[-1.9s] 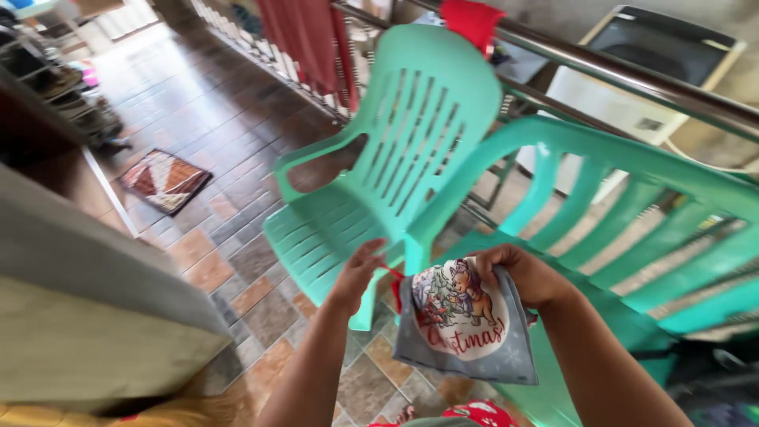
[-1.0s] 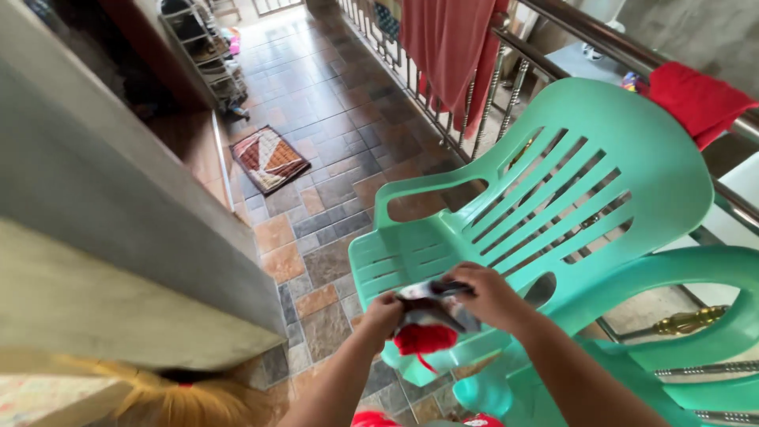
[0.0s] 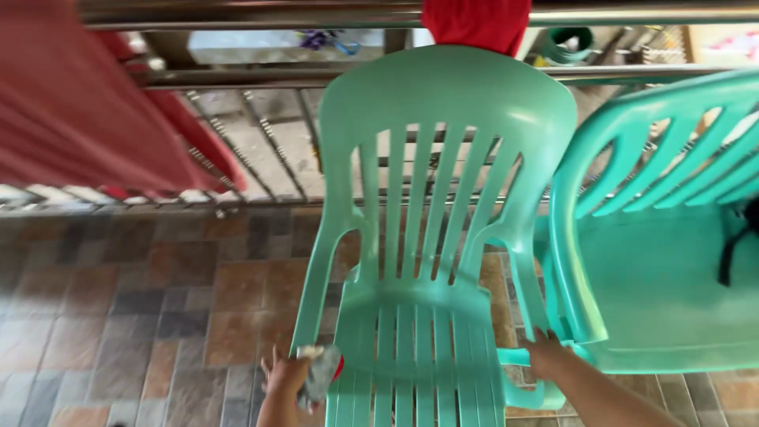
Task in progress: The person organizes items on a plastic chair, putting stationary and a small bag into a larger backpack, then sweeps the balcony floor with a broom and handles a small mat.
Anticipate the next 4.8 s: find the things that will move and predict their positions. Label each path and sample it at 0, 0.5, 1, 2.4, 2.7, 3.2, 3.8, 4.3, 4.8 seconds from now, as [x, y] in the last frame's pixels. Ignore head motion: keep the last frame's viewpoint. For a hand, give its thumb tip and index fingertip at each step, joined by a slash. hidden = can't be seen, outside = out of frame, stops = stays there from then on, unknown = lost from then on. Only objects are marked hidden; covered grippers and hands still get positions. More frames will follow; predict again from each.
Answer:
grey Christmas drawstring pouch: [320, 372] [320, 380] [342, 346] hidden hidden hidden outside outside outside
green plastic armchair: [421, 273] [417, 272] [685, 308] stops
left hand: [312, 363]/[307, 355] [308, 371]/[301, 363] [342, 368]/[341, 365] unknown
right hand: [538, 370]/[519, 341] [543, 402]/[540, 363] [519, 349]/[512, 320] unknown

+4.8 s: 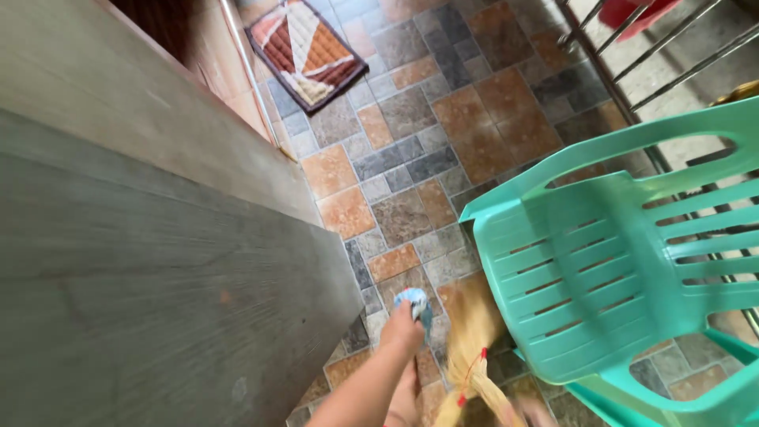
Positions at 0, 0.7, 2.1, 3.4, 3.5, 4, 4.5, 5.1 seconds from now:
grey Christmas drawstring pouch: [415, 307] [363, 167] outside outside outside outside outside outside
straw broom: [474, 374] [364, 116] outside outside outside outside outside outside
left hand: [416, 324]/[408, 309] [371, 185]/[359, 180] outside outside outside outside outside outside
right hand: [510, 402]/[503, 399] [409, 231]/[409, 212] outside outside outside outside outside outside

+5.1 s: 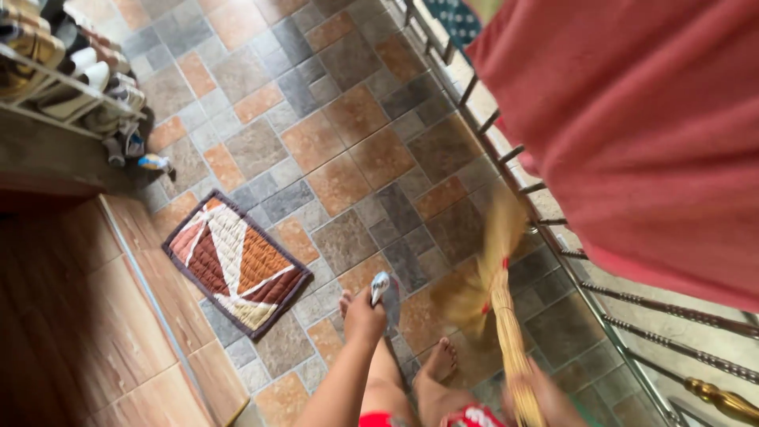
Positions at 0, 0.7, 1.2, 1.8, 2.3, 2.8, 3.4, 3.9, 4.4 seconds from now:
grey Christmas drawstring pouch: [385, 297] [127, 237] [175, 276] [261, 276] [195, 282] outside outside outside outside
straw broom: [500, 297] [75, 158] [97, 256] [191, 265] [134, 264] [180, 251] outside [42, 265] [69, 174]
brown and white quilted mat: [236, 263] [236, 263] [236, 263] [240, 251] [211, 254] [94, 301] [136, 338] [103, 316] [91, 245]
left hand: [378, 299]/[377, 294] [115, 255]/[114, 251] [158, 288]/[166, 289] [255, 279]/[259, 282] [188, 294]/[185, 300] outside outside outside outside
right hand: [507, 359]/[503, 358] [139, 244]/[156, 209] [141, 230]/[148, 236] [213, 223]/[222, 230] [172, 221]/[185, 226] [233, 269]/[235, 258] [203, 390]/[206, 398] [113, 324]/[110, 297] unknown

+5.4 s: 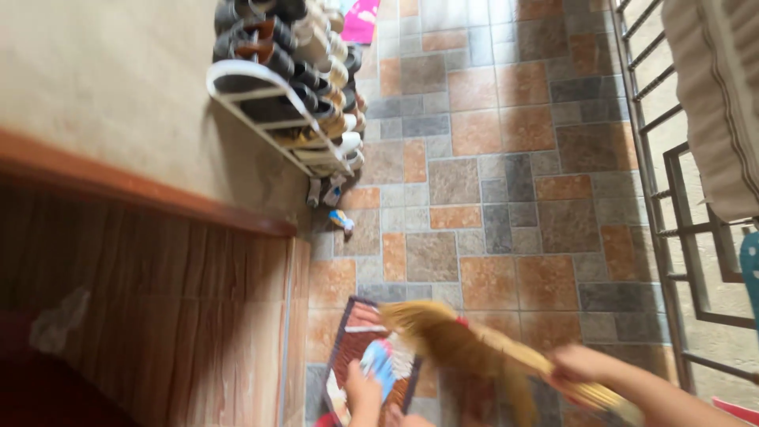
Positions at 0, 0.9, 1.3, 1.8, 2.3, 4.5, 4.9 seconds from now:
grey Christmas drawstring pouch: [378, 364] [522, 238] [603, 336] outside outside outside outside
straw broom: [480, 340] [575, 308] [624, 292] outside outside outside outside
brown and white quilted mat: [370, 356] [380, 339] stops
left hand: [368, 371]/[360, 361] [508, 241]/[507, 234] [587, 357]/[595, 347] outside outside outside outside

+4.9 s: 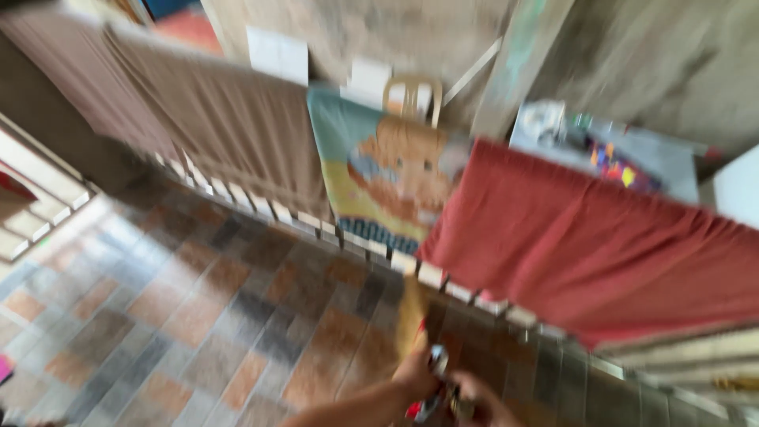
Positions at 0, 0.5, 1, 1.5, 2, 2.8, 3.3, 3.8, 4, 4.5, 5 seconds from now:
grey Christmas drawstring pouch: [436, 362] [425, 337] [195, 260] [154, 241] [85, 206] [0, 253] outside outside outside outside outside
straw broom: [417, 338] [423, 316] [195, 237] [190, 240] [120, 195] outside outside outside outside outside outside
left hand: [443, 385]/[436, 363] [427, 348]/[430, 339] [203, 271]/[207, 265] [146, 247]/[158, 242] [82, 213]/[87, 208] [9, 246]/[7, 247] outside outside outside outside outside
right hand: [445, 386]/[438, 391] [432, 337]/[424, 335] [207, 249]/[201, 250] [232, 276]/[226, 285] [123, 212]/[118, 215] [37, 215]/[35, 223] outside outside outside outside outside

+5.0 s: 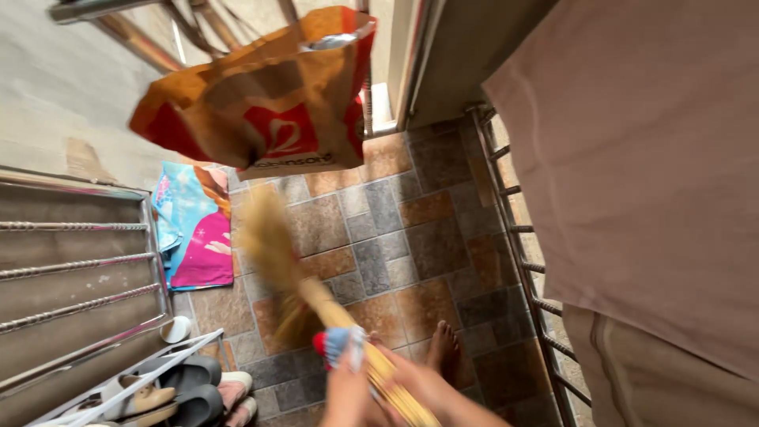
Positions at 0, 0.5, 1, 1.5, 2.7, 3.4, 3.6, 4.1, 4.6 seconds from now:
grey Christmas drawstring pouch: [340, 346] [534, 255] [455, 351] [392, 362] hidden outside outside [10, 247] outside
straw broom: [314, 297] [547, 212] [428, 326] [326, 357] outside outside outside outside outside
left hand: [367, 353]/[370, 335] [540, 276]/[539, 270] [474, 345]/[481, 340] [354, 371]/[365, 363] outside outside outside [19, 248]/[30, 240] outside
right hand: [390, 375]/[377, 345] [544, 312]/[545, 284] [497, 370]/[489, 369] outside outside outside outside outside outside

